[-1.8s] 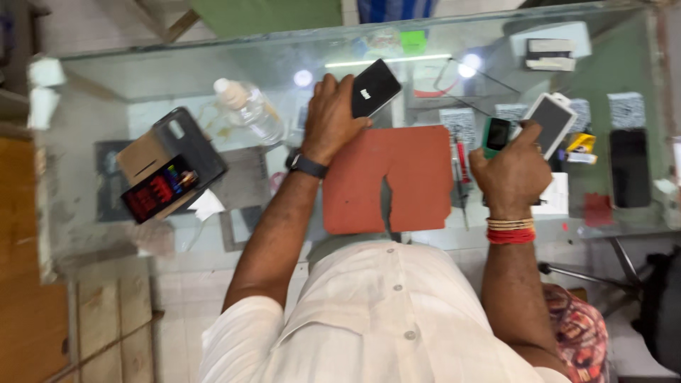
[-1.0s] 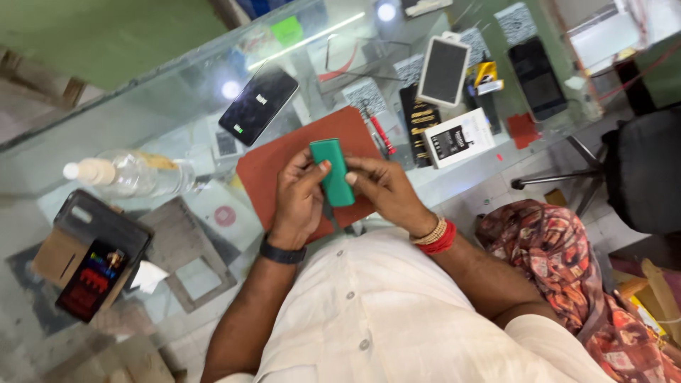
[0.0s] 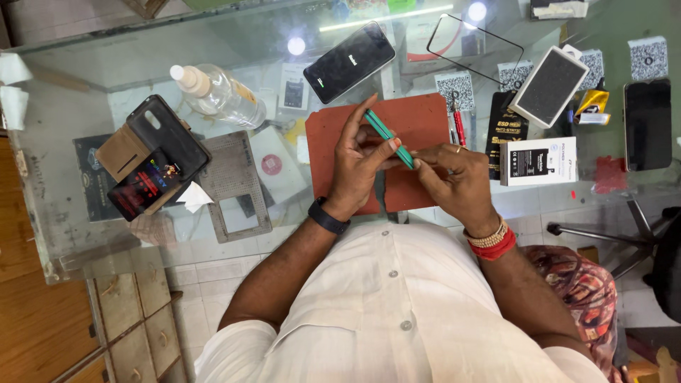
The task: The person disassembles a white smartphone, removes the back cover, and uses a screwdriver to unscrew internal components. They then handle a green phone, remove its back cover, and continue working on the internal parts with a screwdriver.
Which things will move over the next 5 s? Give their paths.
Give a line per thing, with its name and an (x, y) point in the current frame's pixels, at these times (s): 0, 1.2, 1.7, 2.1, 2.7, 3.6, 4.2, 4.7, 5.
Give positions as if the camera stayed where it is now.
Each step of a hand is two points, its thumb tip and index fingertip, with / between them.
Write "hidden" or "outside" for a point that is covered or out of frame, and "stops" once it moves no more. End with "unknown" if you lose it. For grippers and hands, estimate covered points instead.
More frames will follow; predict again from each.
dark blue feature phone body: (388, 140) (387, 148) (380, 151) (371, 153) (365, 150) (370, 161) (376, 168) (375, 173) (370, 170)
green phone back cover: (390, 138) (389, 146) (384, 148) (375, 149) (369, 147) (377, 158) (383, 165) (382, 169) (376, 166)
left hand: (395, 141)/(373, 96) (397, 153)/(381, 109) (394, 172)/(374, 111) (386, 166)/(363, 112) (368, 158)/(365, 116) (370, 160)/(379, 126) (373, 168)/(384, 138) (374, 174)/(384, 138) (372, 174)/(379, 133)
right hand: (419, 162)/(414, 155) (411, 174)/(404, 155) (403, 179)/(397, 154) (403, 177)/(396, 157) (399, 171)/(398, 164) (405, 187)/(386, 161) (412, 194)/(399, 171) (411, 199)/(396, 173) (402, 199)/(395, 170)

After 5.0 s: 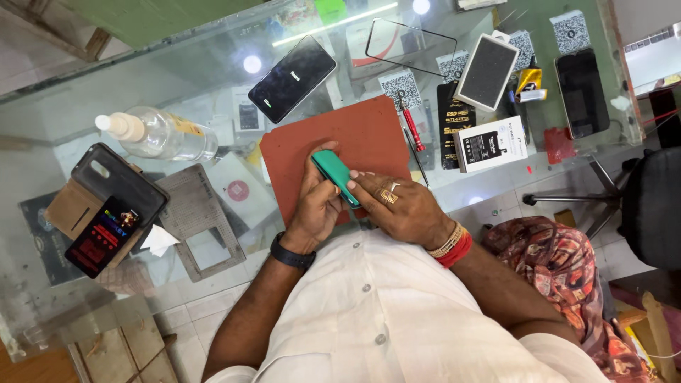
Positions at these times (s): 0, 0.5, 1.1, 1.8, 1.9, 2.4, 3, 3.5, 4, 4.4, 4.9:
dark blue feature phone body: (332, 181) (340, 184) (321, 171) (326, 172) (329, 172) (331, 169) (312, 156) (288, 123) (304, 130) (309, 134) (313, 161)
green phone back cover: (336, 176) (344, 163) (378, 139) (370, 134) (370, 134) (370, 134) (370, 134) (372, 134) (358, 128) (369, 126) (375, 124)
black phone battery: hidden hidden (328, 179) (334, 180) (335, 182) (335, 179) (380, 131) (382, 132) (368, 125) (367, 126) (373, 124)
left hand: (336, 184)/(336, 142) (336, 176)/(338, 135) (283, 149)/(330, 128) (301, 150)/(333, 129) (305, 146)/(336, 129) (306, 140)/(342, 131) (275, 132)/(319, 109) (248, 117)/(276, 74) (253, 120)/(292, 87) (260, 123)/(302, 89) (321, 158)/(315, 138)
right hand: (368, 204)/(353, 177) (381, 184)/(372, 168) (398, 154)/(400, 143) (339, 169)/(333, 167) (343, 175)/(333, 171) (336, 189)/(333, 179) (380, 152)/(380, 142) (376, 152)/(381, 112) (332, 177)/(347, 131) (335, 168)/(343, 136) (395, 139)/(406, 127)

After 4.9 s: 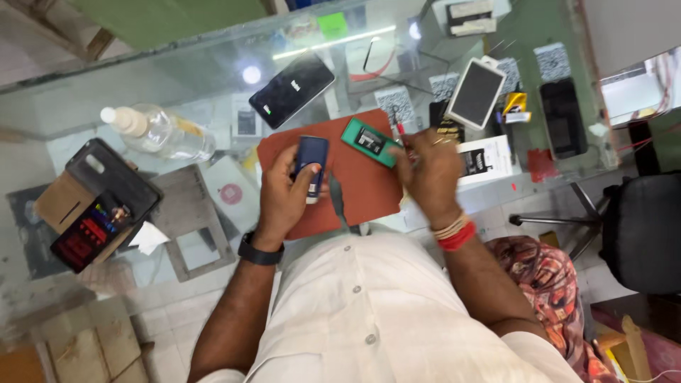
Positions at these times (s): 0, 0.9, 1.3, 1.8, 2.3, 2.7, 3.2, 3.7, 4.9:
dark blue feature phone body: (310, 167) (330, 164) (322, 165) (324, 168) (323, 168) (322, 168) (321, 168) (319, 168) (325, 170)
red screwdriver: (402, 134) (407, 178) (388, 168) (374, 154) (355, 152) (343, 147) (346, 149) (354, 145) (348, 150)
left hand: (317, 164)/(313, 145) (331, 185)/(331, 150) (321, 186)/(319, 150) (319, 190)/(319, 151) (321, 190)/(316, 149) (321, 190)/(314, 150) (311, 192)/(305, 154) (317, 196)/(317, 196) (321, 192)/(315, 162)
right hand: (389, 149)/(400, 138) (406, 186)/(413, 175) (380, 173)/(383, 155) (377, 157)/(384, 133) (357, 156)/(357, 135) (359, 149)/(343, 134) (350, 150)/(344, 133) (358, 144)/(354, 125) (355, 146)/(342, 131)

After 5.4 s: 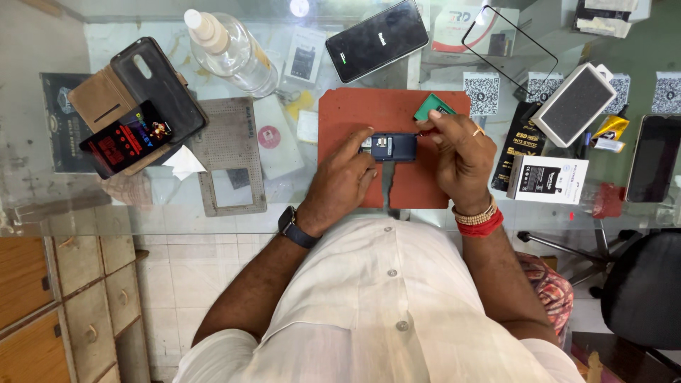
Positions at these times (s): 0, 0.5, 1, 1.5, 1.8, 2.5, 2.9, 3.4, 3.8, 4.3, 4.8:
red screwdriver: (429, 131) (425, 134) (428, 135) (425, 135) (426, 133) (443, 130) (422, 133) (401, 132) (393, 125) (394, 133) (386, 130)
left hand: (373, 172)/(370, 170) (374, 178)/(376, 173) (369, 195)/(376, 184) (376, 179)/(384, 164) (369, 172)/(370, 129) (369, 165)/(374, 128) (369, 164)/(371, 141) (370, 164)/(368, 150) (370, 162)/(364, 154) (369, 165)/(366, 146) (368, 167)/(358, 124)
right hand: (433, 129)/(431, 112) (426, 134)/(426, 114) (434, 137)/(432, 113) (432, 133)/(428, 112) (428, 132)/(428, 109) (443, 135)/(461, 106) (421, 136)/(436, 107) (400, 135)/(402, 115) (399, 126)/(389, 99) (386, 133)/(387, 109) (391, 128)/(382, 109)

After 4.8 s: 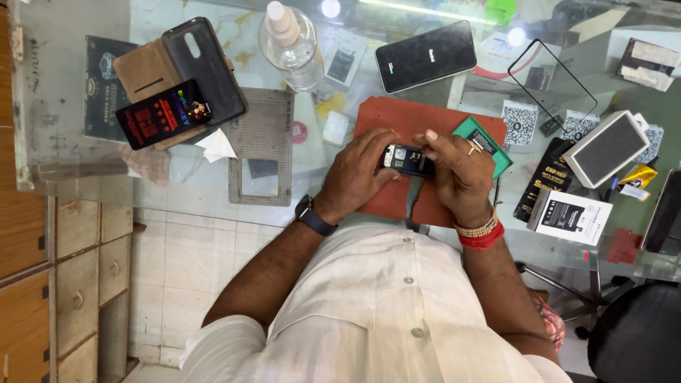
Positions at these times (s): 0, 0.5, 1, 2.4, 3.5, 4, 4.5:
left hand: (397, 180)/(396, 136) (422, 208)/(413, 145) (253, 277)/(237, 248) (171, 329)/(155, 306) (416, 223)/(406, 208) (385, 179)/(389, 148) (393, 173)/(398, 133)
right hand: (432, 146)/(429, 128) (427, 153)/(440, 133) (420, 156)/(433, 141) (425, 156)/(438, 147) (435, 149)/(434, 131) (432, 155)/(439, 135) (447, 146)/(444, 127)

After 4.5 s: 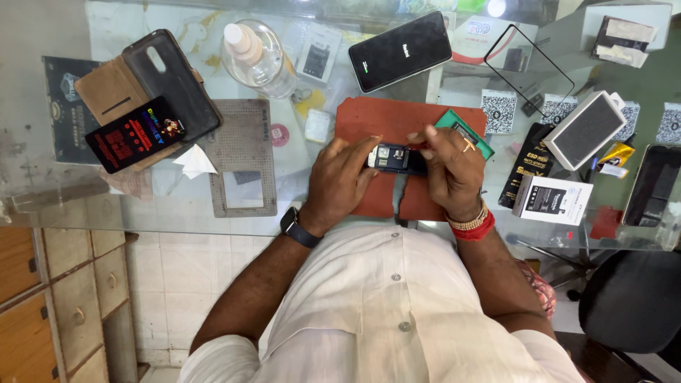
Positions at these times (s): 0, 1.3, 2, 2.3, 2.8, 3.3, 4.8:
dark blue feature phone body: (396, 159) (403, 153) (383, 150) (378, 153) (385, 148) (393, 145) (383, 145)
red screwdriver: (419, 145) (436, 134) (388, 136) (391, 135) (387, 142) (412, 130) (380, 136)
left hand: (377, 173)/(378, 134) (377, 174)/(375, 150) (374, 166)/(378, 146) (374, 166)/(377, 150) (371, 163)/(374, 146) (369, 165)/(372, 147) (370, 168)/(372, 152)
right hand: (427, 145)/(423, 128) (436, 138)/(455, 111) (393, 134)/(390, 113) (381, 140)/(374, 127) (398, 136)/(391, 127) (415, 131)/(423, 106) (383, 133)/(378, 131)

